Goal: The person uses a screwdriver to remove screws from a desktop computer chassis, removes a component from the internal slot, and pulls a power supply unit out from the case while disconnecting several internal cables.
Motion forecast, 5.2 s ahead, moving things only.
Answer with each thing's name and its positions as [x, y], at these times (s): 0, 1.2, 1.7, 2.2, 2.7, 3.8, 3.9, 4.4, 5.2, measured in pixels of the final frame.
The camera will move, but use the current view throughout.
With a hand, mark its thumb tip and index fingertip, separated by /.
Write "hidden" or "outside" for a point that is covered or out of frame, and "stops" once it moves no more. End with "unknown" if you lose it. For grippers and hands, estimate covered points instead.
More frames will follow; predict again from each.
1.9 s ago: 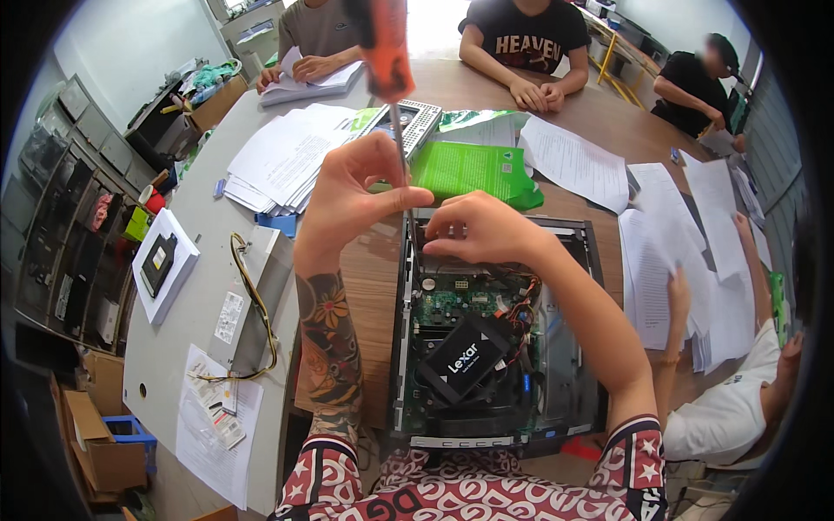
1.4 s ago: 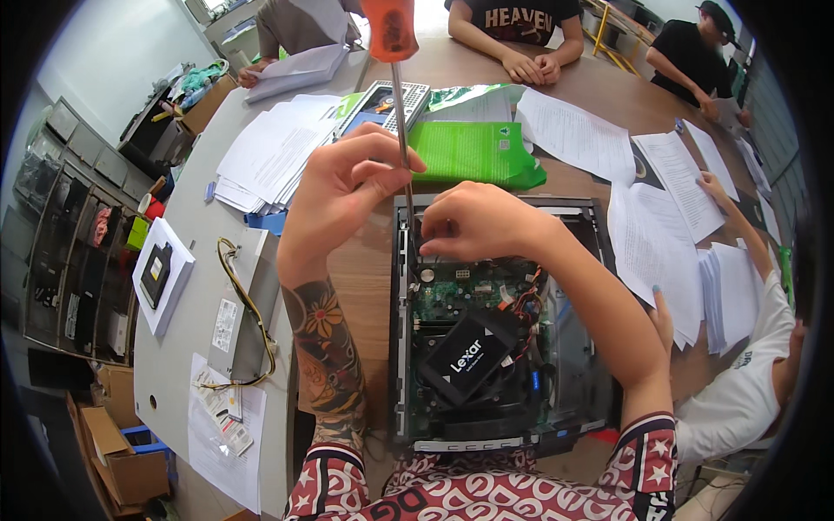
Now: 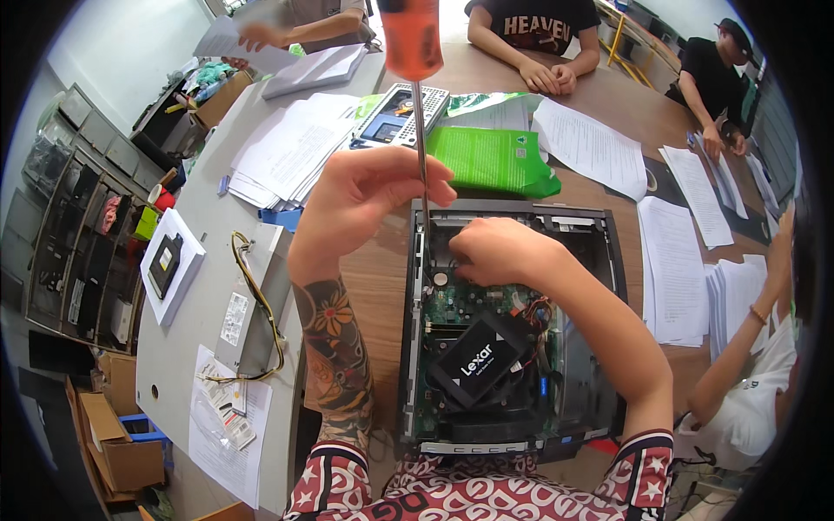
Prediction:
orange and black screwdriver: [416, 89] [372, 95] [324, 74] [318, 99] [394, 89] [410, 97] [428, 90] [428, 105] [421, 68]
left hand: [427, 191]/[437, 179] [417, 194]/[415, 186] [396, 184]/[400, 174] [404, 206]/[397, 194] [419, 196]/[419, 185] [435, 212]/[443, 193] [437, 218]/[453, 198] [437, 218]/[442, 199] [444, 204]/[442, 192]
right hand: [466, 276]/[476, 263] [432, 276]/[427, 263] [420, 274]/[414, 260] [429, 275]/[422, 262] [438, 279]/[429, 268] [442, 277]/[435, 265] stops

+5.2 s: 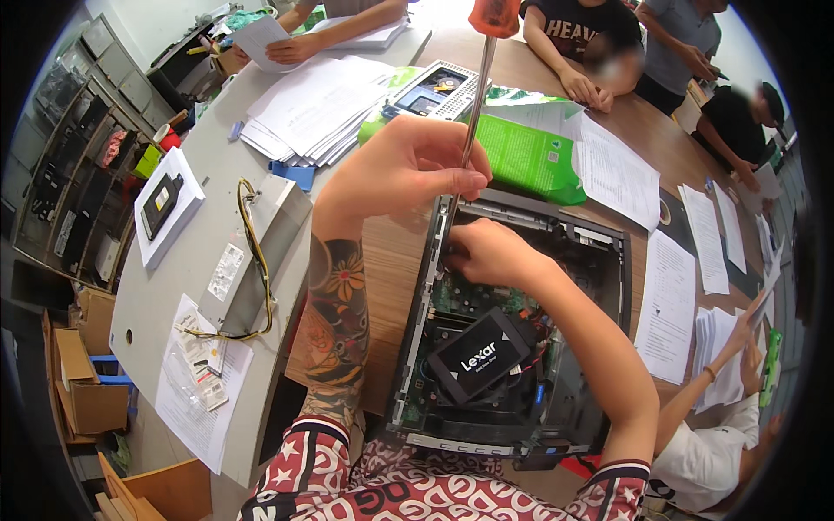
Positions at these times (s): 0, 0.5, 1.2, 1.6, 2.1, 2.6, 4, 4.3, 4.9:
orange and black screwdriver: [487, 52] [495, 73] [523, 91] [484, 78] [484, 105] [518, 108] [541, 109] [562, 78] [539, 83]
left hand: [481, 195]/[479, 183] [466, 188]/[469, 175] [489, 193]/[474, 182] [481, 191]/[489, 174] [479, 195]/[476, 186] [469, 188]/[497, 187] [478, 196]/[505, 186] [486, 195]/[484, 180] [487, 202]/[501, 177]

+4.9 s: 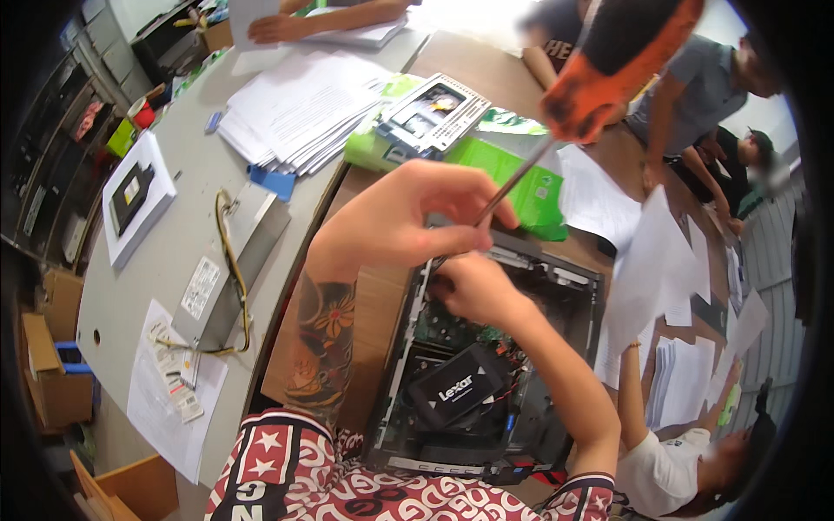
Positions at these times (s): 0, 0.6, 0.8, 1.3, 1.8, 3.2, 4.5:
orange and black screwdriver: [554, 134] [464, 117] [490, 94] [464, 84] [475, 172] [511, 165] [507, 140]
left hand: [483, 249]/[498, 223] [476, 225]/[492, 209] [480, 213]/[497, 194] [461, 202]/[477, 179] [481, 265]/[497, 214] [483, 226]/[490, 213] [490, 225]/[492, 212]

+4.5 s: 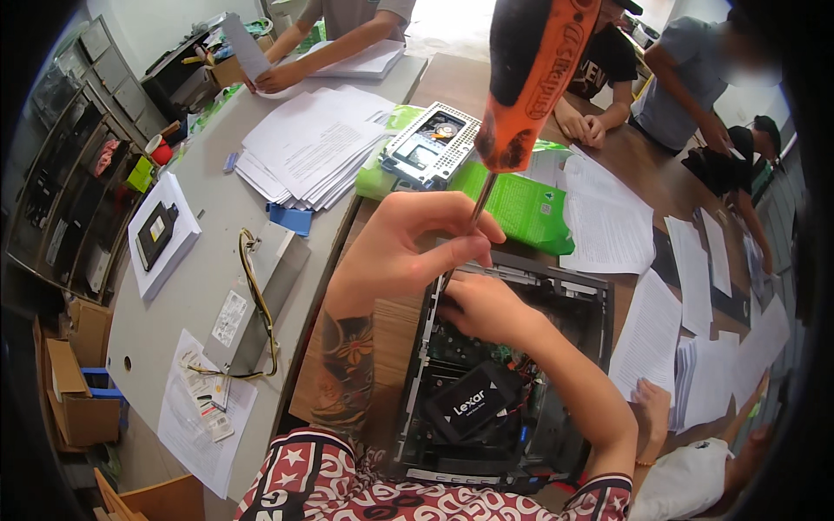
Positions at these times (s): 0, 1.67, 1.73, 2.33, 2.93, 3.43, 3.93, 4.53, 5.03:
orange and black screwdriver: [495, 169] [553, 143] [537, 138] [586, 146] [612, 154] [539, 151] [511, 156] [546, 127] [542, 125]
grey metal power supply unit with cables: [257, 297] [257, 297] [257, 297] [257, 297] [257, 297] [257, 297] [265, 289] [284, 300] [286, 303]
left hand: [486, 251]/[488, 238] [500, 211]/[513, 224] [504, 208]/[515, 227] [542, 193]/[552, 158] [516, 227]/[562, 225] [305, 226]/[296, 193] [264, 308]/[233, 308] [298, 326]/[254, 312] [300, 329]/[244, 303]
right hand: [440, 306]/[444, 300] [445, 301]/[437, 292] [450, 300]/[440, 291] [479, 296]/[465, 280] [473, 301]/[463, 286] [448, 299]/[448, 295] [446, 300]/[446, 295] [454, 296]/[456, 291] [452, 297]/[451, 291]

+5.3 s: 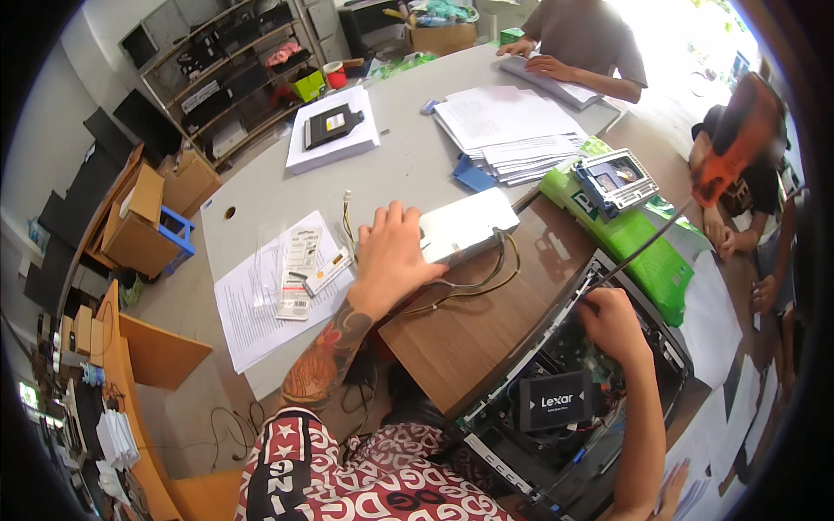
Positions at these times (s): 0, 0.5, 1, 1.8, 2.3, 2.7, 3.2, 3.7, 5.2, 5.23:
orange and black screwdriver: [695, 198] [654, 188] [674, 190] [643, 197] [659, 223] [674, 202] [682, 197] [745, 195] [667, 444] [666, 446]
grey metal power supply unit with cables: [443, 234] [292, 137] [331, 183] [447, 209] [420, 167] [421, 184] [398, 157] [447, 182] [478, 199] [481, 199]
left hand: [437, 269]/[414, 222] [331, 207]/[327, 161] [320, 192]/[368, 150] [436, 202]/[511, 197] [424, 193]/[443, 164] [387, 165]/[418, 149] [455, 213]/[432, 173] [491, 248]/[471, 213] [487, 249]/[460, 193] [488, 251]/[461, 194]
right hand: [579, 310]/[580, 305] [574, 308]/[572, 305] [578, 308]/[578, 303] [568, 304]/[569, 302] [569, 308]/[566, 303] [576, 308]/[569, 298] [570, 301]/[570, 301] [603, 281]/[597, 289] outside outside

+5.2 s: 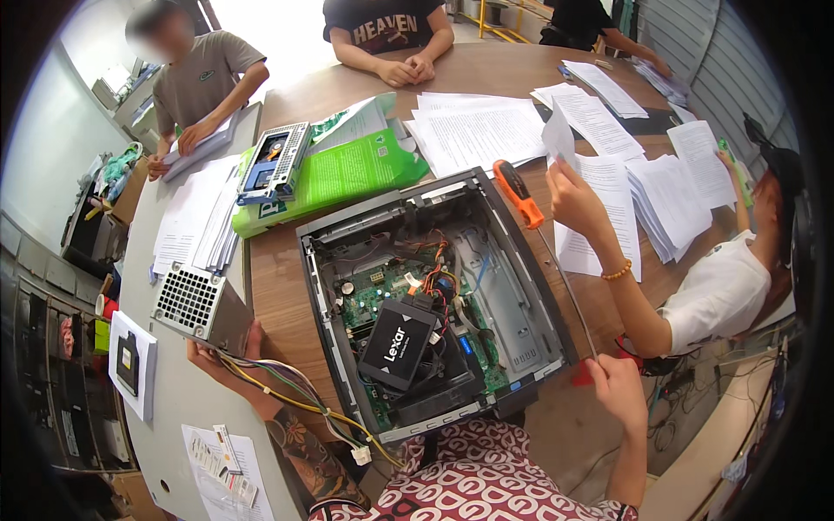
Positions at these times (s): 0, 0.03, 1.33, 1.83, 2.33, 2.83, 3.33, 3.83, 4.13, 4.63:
grey metal power supply unit with cables: [206, 310] [208, 307] [126, 263] [113, 348] [189, 337] [244, 316] [265, 313] [273, 316] [279, 315] [276, 333]
left hand: [249, 326]/[191, 325] [251, 325]/[193, 324] [195, 238]/[108, 258] [191, 345]/[124, 354] [228, 373]/[170, 354] [276, 356]/[220, 345] [297, 354]/[242, 340] [298, 355]/[243, 338] [302, 360]/[245, 339] [390, 303]/[379, 261]
right hand: [590, 362]/[603, 376] [592, 363]/[604, 377] [364, 486]/[381, 465] [380, 520]/[387, 506] [557, 468]/[571, 458] [431, 127]/[473, 175] [339, 147]/[377, 180] [309, 155]/[352, 182] [299, 156]/[332, 185] [243, 162]/[277, 174]

